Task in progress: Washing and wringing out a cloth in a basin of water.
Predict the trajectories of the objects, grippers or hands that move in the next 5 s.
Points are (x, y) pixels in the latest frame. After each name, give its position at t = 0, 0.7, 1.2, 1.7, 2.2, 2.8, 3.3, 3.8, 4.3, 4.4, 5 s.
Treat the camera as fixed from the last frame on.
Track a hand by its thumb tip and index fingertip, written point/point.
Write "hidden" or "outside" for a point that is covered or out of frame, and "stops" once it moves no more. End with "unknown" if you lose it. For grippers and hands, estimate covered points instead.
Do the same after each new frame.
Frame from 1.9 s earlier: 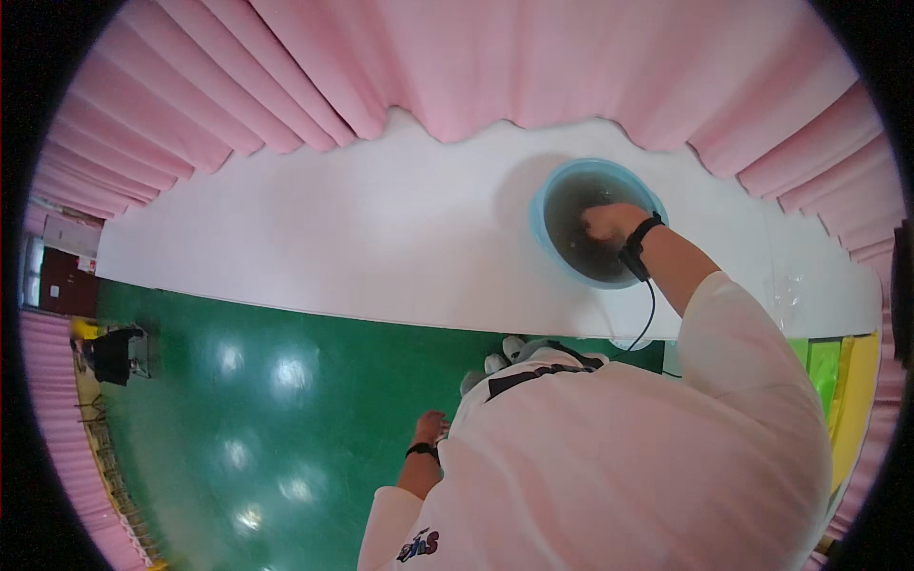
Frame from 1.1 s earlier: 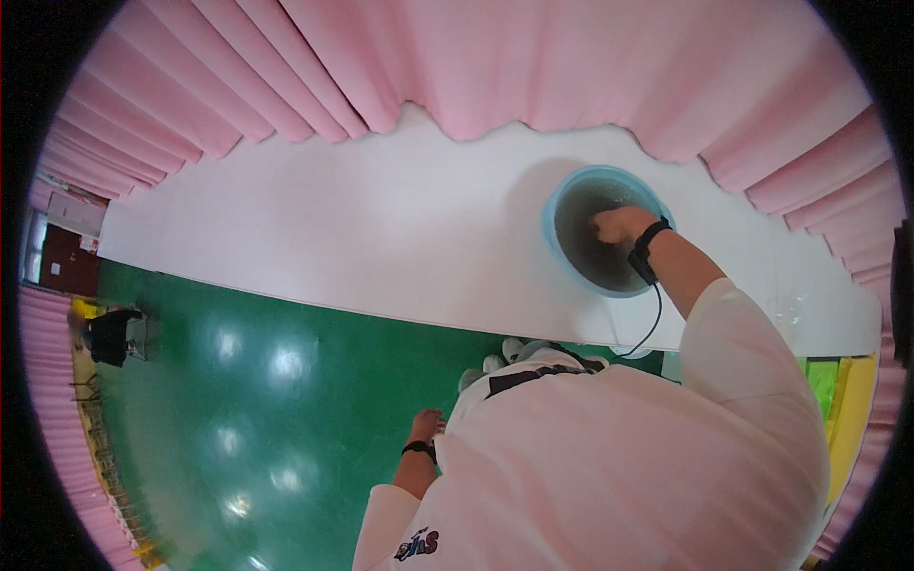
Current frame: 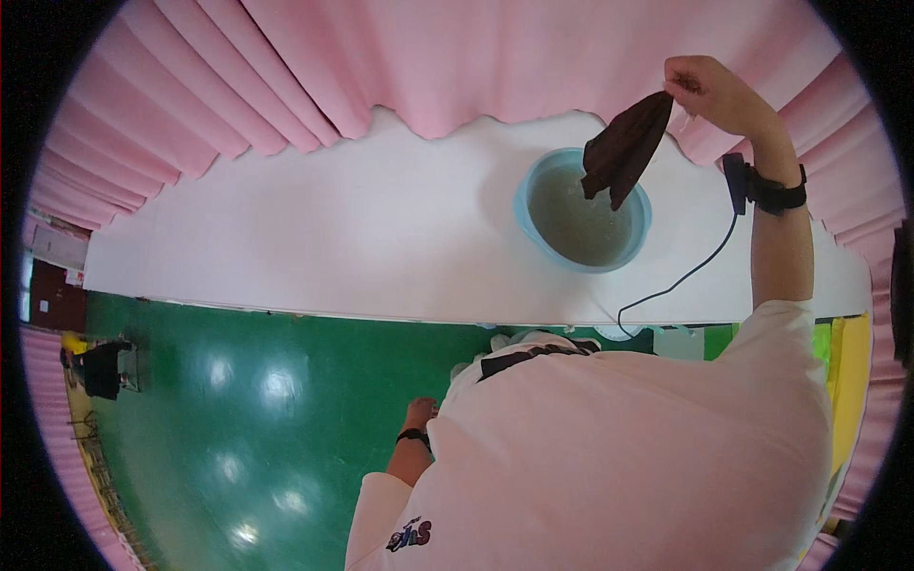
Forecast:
dark brown cloth: (624, 148) (615, 164) (620, 170) (585, 207) (582, 212) (579, 211) (589, 211) (606, 176) (603, 185) (587, 193) (571, 207)
left hand: (437, 409)/(437, 401) (438, 419)/(434, 410) (438, 411)/(438, 404) (440, 420)/(441, 413) (441, 420)/(443, 416) (438, 428)/(437, 420) (438, 425)/(439, 418) (441, 414)/(440, 407) (434, 418)/(437, 411) stops
right hand: (664, 88)/(683, 94) (652, 109)/(664, 111) (649, 120)/(662, 121) (593, 205)/(597, 203) (590, 226)/(587, 218) (590, 218)/(588, 212) (593, 203)/(600, 202) (639, 124)/(649, 126) (629, 144)/(639, 145) (612, 160)/(620, 158) (568, 204)/(573, 204)

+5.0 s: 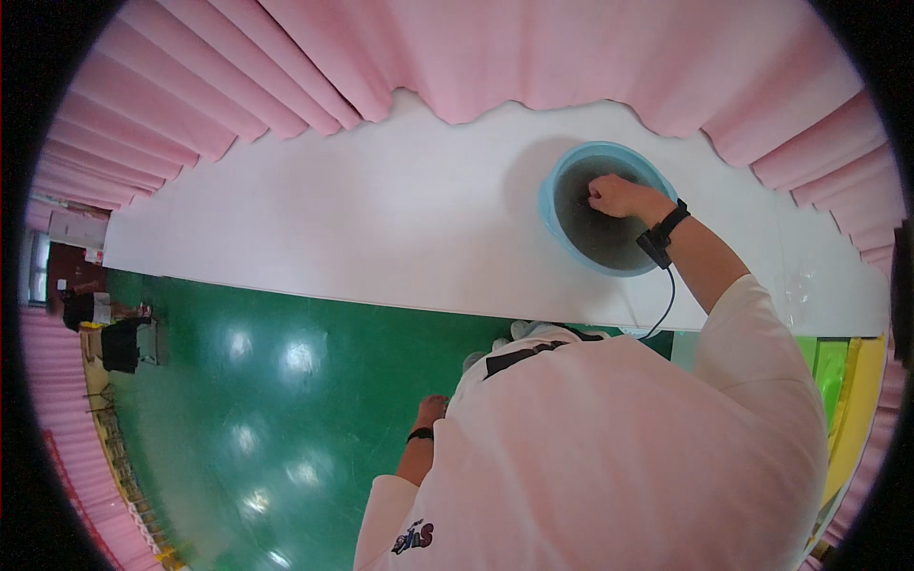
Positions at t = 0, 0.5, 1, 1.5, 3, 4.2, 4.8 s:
dark brown cloth: (594, 204) (608, 187) (607, 187) (611, 183) (633, 210) (606, 209) (613, 219)
right hand: (591, 201)/(597, 200) (603, 210)/(603, 207) (608, 209)/(604, 205) (607, 205)/(604, 203) (634, 190)/(642, 191) (631, 198)/(638, 194) (621, 228)/(624, 222)

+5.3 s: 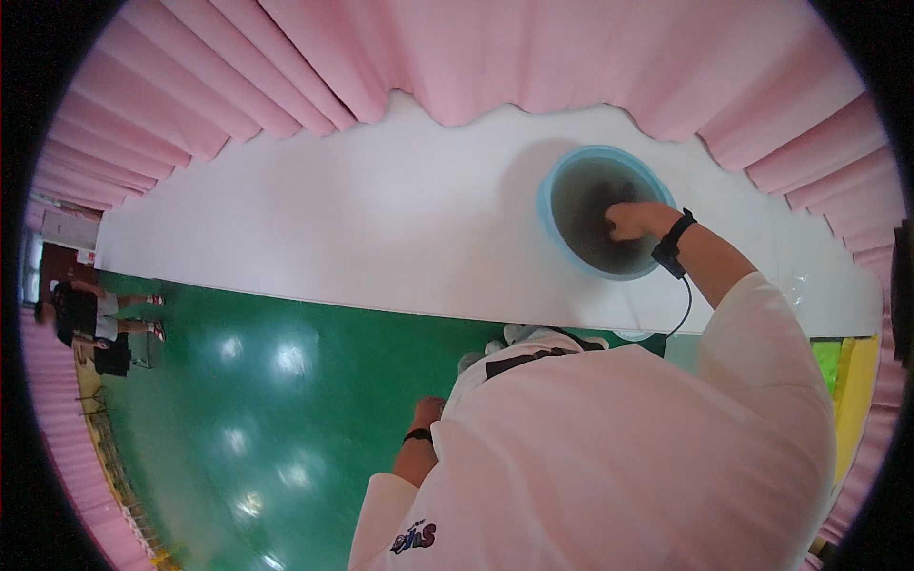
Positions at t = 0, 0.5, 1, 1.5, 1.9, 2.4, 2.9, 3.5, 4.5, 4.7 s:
dark brown cloth: (606, 208) (602, 214) (622, 182) (634, 196) (599, 194) (597, 178) (604, 172) (602, 175) (592, 179) (597, 180)
left hand: (440, 407)/(443, 400) (410, 357)/(416, 357) (498, 278)/(510, 256) (628, 202)/(604, 156) (587, 198)/(578, 173) (586, 189)/(573, 139) (601, 180)/(573, 122) (582, 180)/(569, 122) (557, 196)/(566, 171) (556, 198)/(566, 176)
right hand: (616, 234)/(617, 228) (629, 195)/(636, 189) (653, 144)/(665, 139) (643, 159)/(651, 152) (644, 173)/(651, 171) (616, 192)/(591, 138) (597, 203)/(583, 138) (593, 187)/(585, 148) (584, 187)/(582, 164) (586, 182)/(578, 158)

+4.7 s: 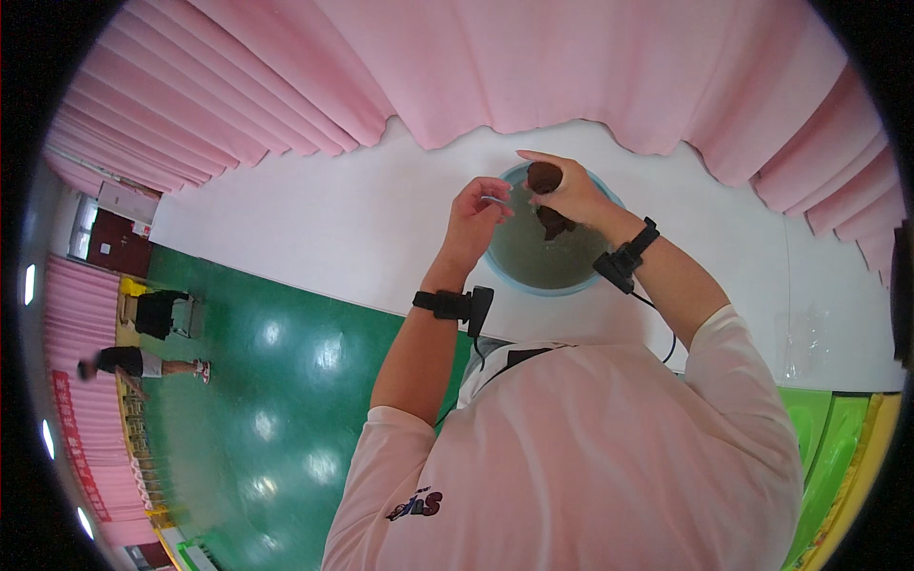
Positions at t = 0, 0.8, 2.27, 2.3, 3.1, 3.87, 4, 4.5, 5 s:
dark brown cloth: (547, 194) (549, 196) (541, 181) (542, 182) (530, 192) (531, 194) (540, 192) (557, 193) (539, 215)
left hand: (497, 213)/(507, 190) (497, 215)/(508, 195) (540, 197)/(544, 183) (539, 196)/(544, 182) (544, 187)/(532, 170) (543, 196)/(537, 181) (555, 194)/(545, 177) (554, 177)/(550, 170) (552, 213)/(565, 195)
right hand: (534, 197)/(525, 172) (535, 199)/(536, 179) (557, 194)/(533, 148) (558, 194)/(532, 150) (590, 212)/(581, 157) (570, 217)/(569, 180) (563, 225)/(559, 180) (536, 227)/(531, 191) (553, 217)/(528, 178)

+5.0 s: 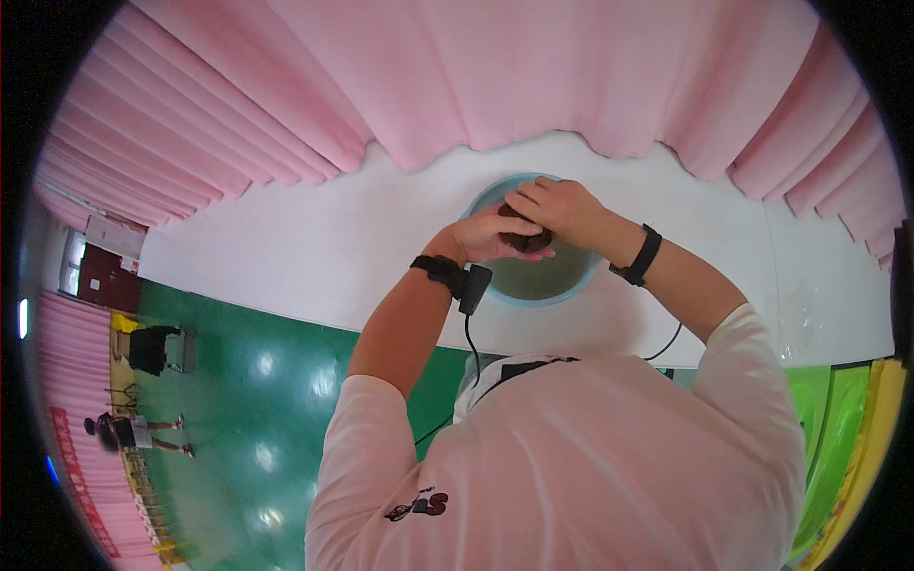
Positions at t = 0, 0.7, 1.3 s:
left hand: (537, 227)/(548, 208) (547, 250)/(550, 245) (546, 245)/(542, 241)
right hand: (538, 230)/(511, 195) (539, 234)/(518, 216) (539, 223)/(535, 207)

